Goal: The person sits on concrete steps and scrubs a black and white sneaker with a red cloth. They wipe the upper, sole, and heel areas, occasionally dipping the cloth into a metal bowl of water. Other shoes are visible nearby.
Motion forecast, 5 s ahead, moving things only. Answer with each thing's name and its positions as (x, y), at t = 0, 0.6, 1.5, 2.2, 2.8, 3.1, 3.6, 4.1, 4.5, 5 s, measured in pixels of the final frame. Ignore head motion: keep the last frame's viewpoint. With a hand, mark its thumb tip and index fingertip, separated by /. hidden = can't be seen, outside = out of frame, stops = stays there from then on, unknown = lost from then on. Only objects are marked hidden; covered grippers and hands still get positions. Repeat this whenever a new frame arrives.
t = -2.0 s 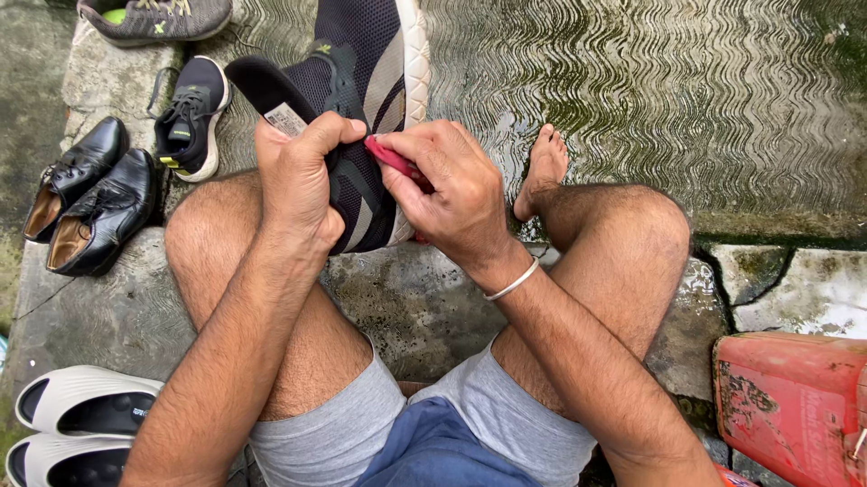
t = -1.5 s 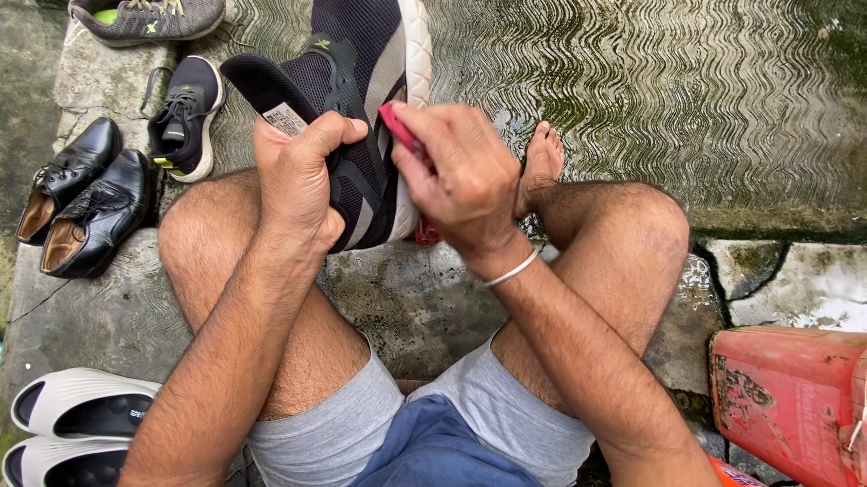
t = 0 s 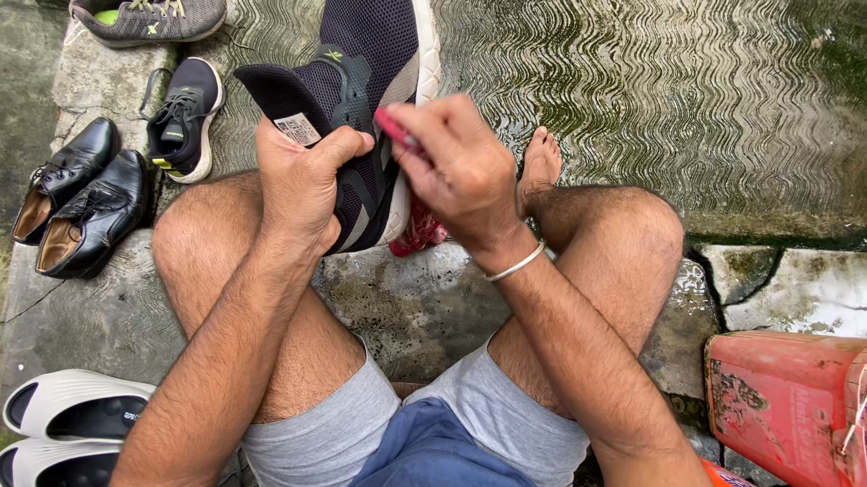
black and white mesh sneaker without laces: (362, 100) (377, 100) (363, 95) (370, 96) (371, 92) (362, 92) (373, 95) (368, 94) (376, 88) (376, 93)
red patterned cloth: (419, 222) (425, 215) (424, 204) (418, 230) (425, 213) (422, 205) (438, 190) (426, 229) (439, 188) (426, 195)
right hand: (401, 135)/(403, 103) (403, 118)/(412, 94) (394, 111)/(398, 92) (395, 105)/(397, 89) (393, 98)/(394, 79) (400, 113)/(401, 97) (438, 74)/(439, 60) (397, 129)/(394, 113) (443, 82)/(446, 69) (432, 99)/(435, 92)

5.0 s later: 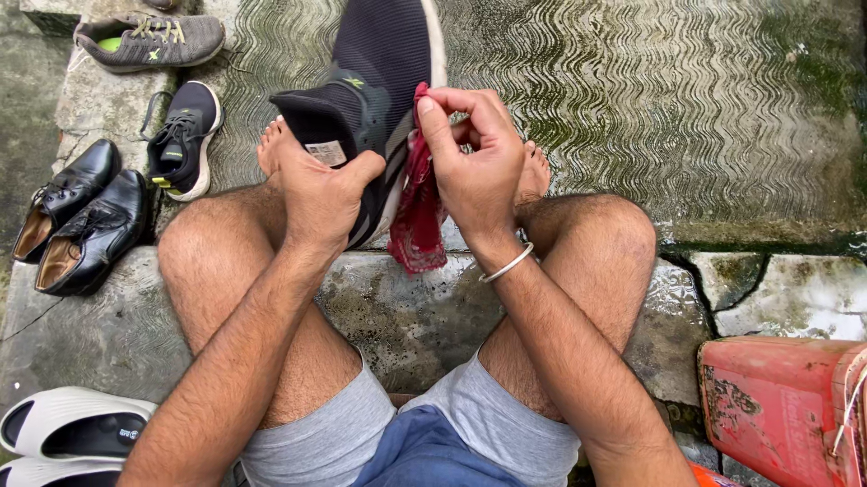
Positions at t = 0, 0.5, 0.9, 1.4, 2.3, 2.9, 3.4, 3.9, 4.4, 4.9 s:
black and white mesh sneaker without laces: (371, 108) (379, 104) (363, 105) (330, 112) (332, 116) (329, 116) (320, 101) (374, 119) (353, 133) (371, 132)
red patterned cloth: (419, 203) (412, 217) (405, 222) (393, 243) (407, 241) (402, 255) (421, 214) (423, 196) (443, 194) (400, 195)
left hand: (375, 157)/(347, 132) (353, 157)/(333, 156) (301, 129)/(298, 136) (248, 112)/(266, 102) (247, 112)/(270, 100) (241, 112)/(264, 102) (326, 110)/(301, 76) (347, 125)/(350, 109) (336, 118)/(340, 103) (356, 127)/(356, 102)
right hand: (424, 114)/(427, 107) (406, 126)/(409, 109) (383, 145)/(383, 130) (368, 198)/(366, 185) (380, 197)/(378, 193) (368, 211)/(376, 199) (428, 190)/(412, 147) (435, 170)/(422, 134) (466, 131)/(476, 111) (399, 175)/(394, 146)

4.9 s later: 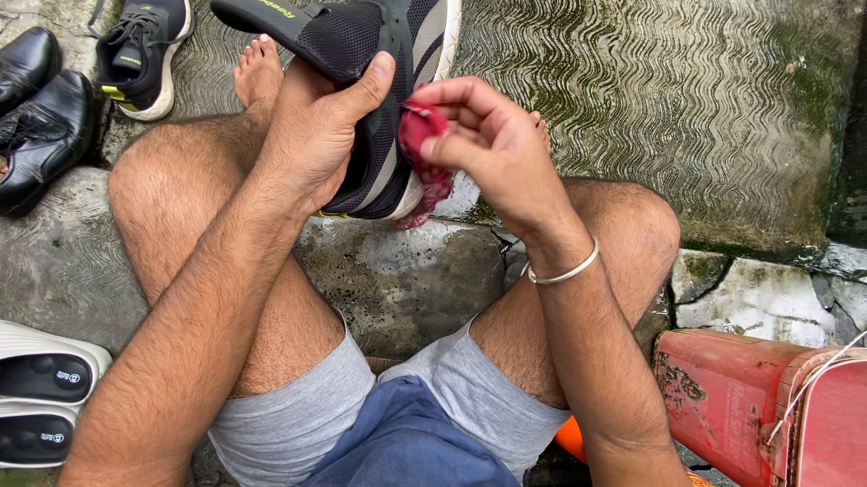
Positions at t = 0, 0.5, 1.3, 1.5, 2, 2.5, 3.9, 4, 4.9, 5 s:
black and white mesh sneaker without laces: (396, 76) (377, 63) (383, 62) (407, 70) (406, 69) (400, 69) (402, 72) (400, 72) (409, 68) (410, 68)
red patterned cloth: (424, 157) (412, 179) (427, 181) (430, 202) (434, 185) (425, 190) (437, 182) (436, 182) (413, 199) (408, 204)
left hand: (382, 66)/(380, 35) (354, 47)/(345, 18) (365, 64)/(345, 21) (386, 82)/(366, 50) (397, 95)/(374, 77) (404, 102)/(399, 91) (408, 99)/(405, 92) (409, 107)/(406, 98) (421, 143)/(432, 102) (419, 138)/(433, 104)
right hand: (428, 133)/(425, 98) (413, 164)/(405, 155) (427, 137)/(429, 118) (450, 151)/(439, 143) (451, 142)/(443, 113) (435, 168)/(426, 139) (459, 139)/(450, 116) (459, 136)/(452, 117) (426, 170)/(420, 147) (426, 182)/(417, 160)

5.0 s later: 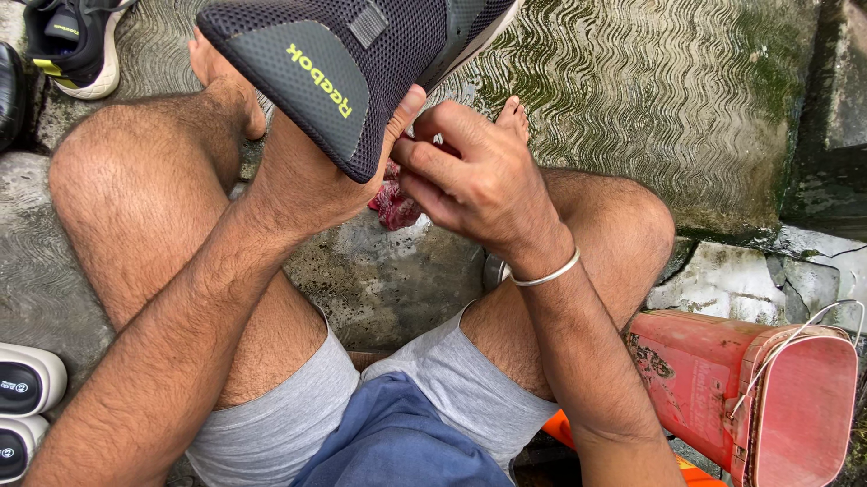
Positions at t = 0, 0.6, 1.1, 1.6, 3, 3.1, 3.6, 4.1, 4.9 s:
black and white mesh sneaker without laces: (396, 47) (399, 48) (397, 44) (400, 40) (321, 63) (325, 64) (371, 51) (407, 65) (443, 55)
red patterned cloth: (394, 200) (396, 222) (418, 188) (408, 193) (395, 195) (381, 212) (394, 210) (416, 208) (450, 176)
left hand: (404, 127)/(420, 90) (386, 74)/(389, 73) (386, 70)/(386, 88) (387, 70)/(386, 85) outside outside (378, 82)/(363, 84) (391, 195)/(393, 146) (391, 155)/(390, 112)
right hand: (412, 176)/(404, 153) (417, 200)/(405, 191) (423, 157)/(413, 129) (416, 161)/(405, 145) (360, 220)/(360, 122) (350, 232)/(334, 142) (364, 209)/(367, 156) (388, 200)/(385, 135) (472, 135)/(492, 100)

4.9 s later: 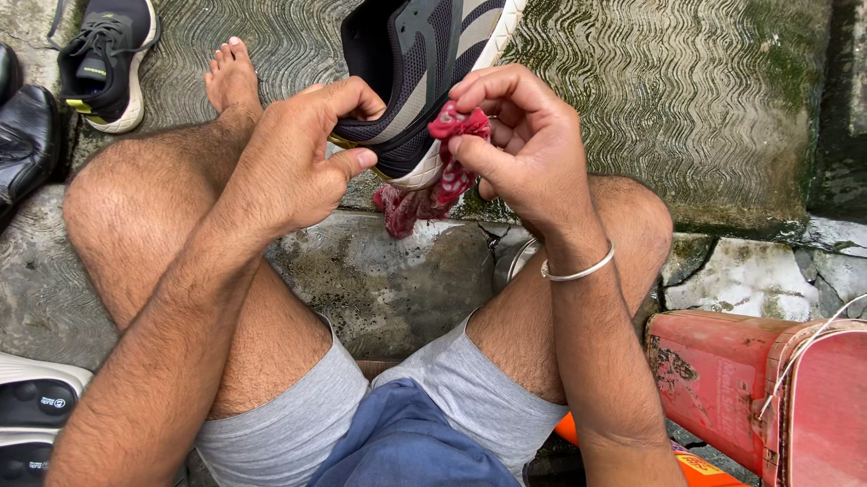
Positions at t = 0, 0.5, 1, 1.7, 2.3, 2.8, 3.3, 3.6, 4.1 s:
black and white mesh sneaker without laces: (423, 65) (412, 56) (396, 60) (389, 53) (394, 28) outside (337, 9) (341, 6) outside
red patterned cloth: (436, 179) (438, 170) (416, 183) (427, 185) (415, 172) (461, 200) (479, 166) (479, 180) (439, 188)
left hand: (381, 162)/(376, 122) (393, 180)/(384, 136) (394, 172)/(399, 74) (396, 182)/(402, 64) (393, 169)/(393, 82) (354, 128)/(335, 4) (360, 147)/(360, 69) (377, 151)/(364, 51) (378, 137)/(365, 50)
right hand: (454, 138)/(470, 104) (443, 127)/(445, 97) (415, 142)/(414, 118) (415, 114)/(417, 94) (412, 91)/(419, 71) (491, 136)/(495, 128) (526, 88)/(530, 81) (523, 93)/(529, 91) (441, 117)/(455, 96)

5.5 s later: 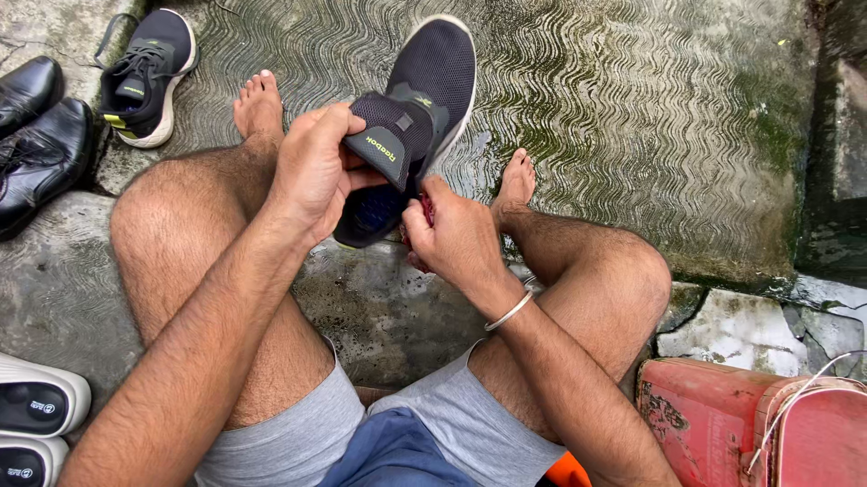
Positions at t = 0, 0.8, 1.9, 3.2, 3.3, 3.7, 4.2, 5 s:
black and white mesh sneaker without laces: (413, 124) (411, 131) (411, 143) (405, 141) (405, 148) (390, 136) (391, 137) (393, 150)
red patterned cloth: (423, 212) (393, 180) (414, 232) (415, 218) (417, 221) (465, 243) (473, 238) (432, 257)
left hand: (349, 111)/(375, 124) (382, 104)/(376, 135) (357, 99)/(358, 142) (326, 87)/(346, 116) (324, 84)/(345, 115) (272, 67)/(301, 102) (297, 67)/(319, 100) (358, 106)/(369, 87)
right hand: (411, 204)/(423, 197) (408, 191)/(397, 174) (425, 195)/(418, 184) (426, 162)/(423, 143) (422, 173)/(420, 155) (487, 181)/(481, 188) (486, 182)/(476, 186) (412, 189)/(437, 207)

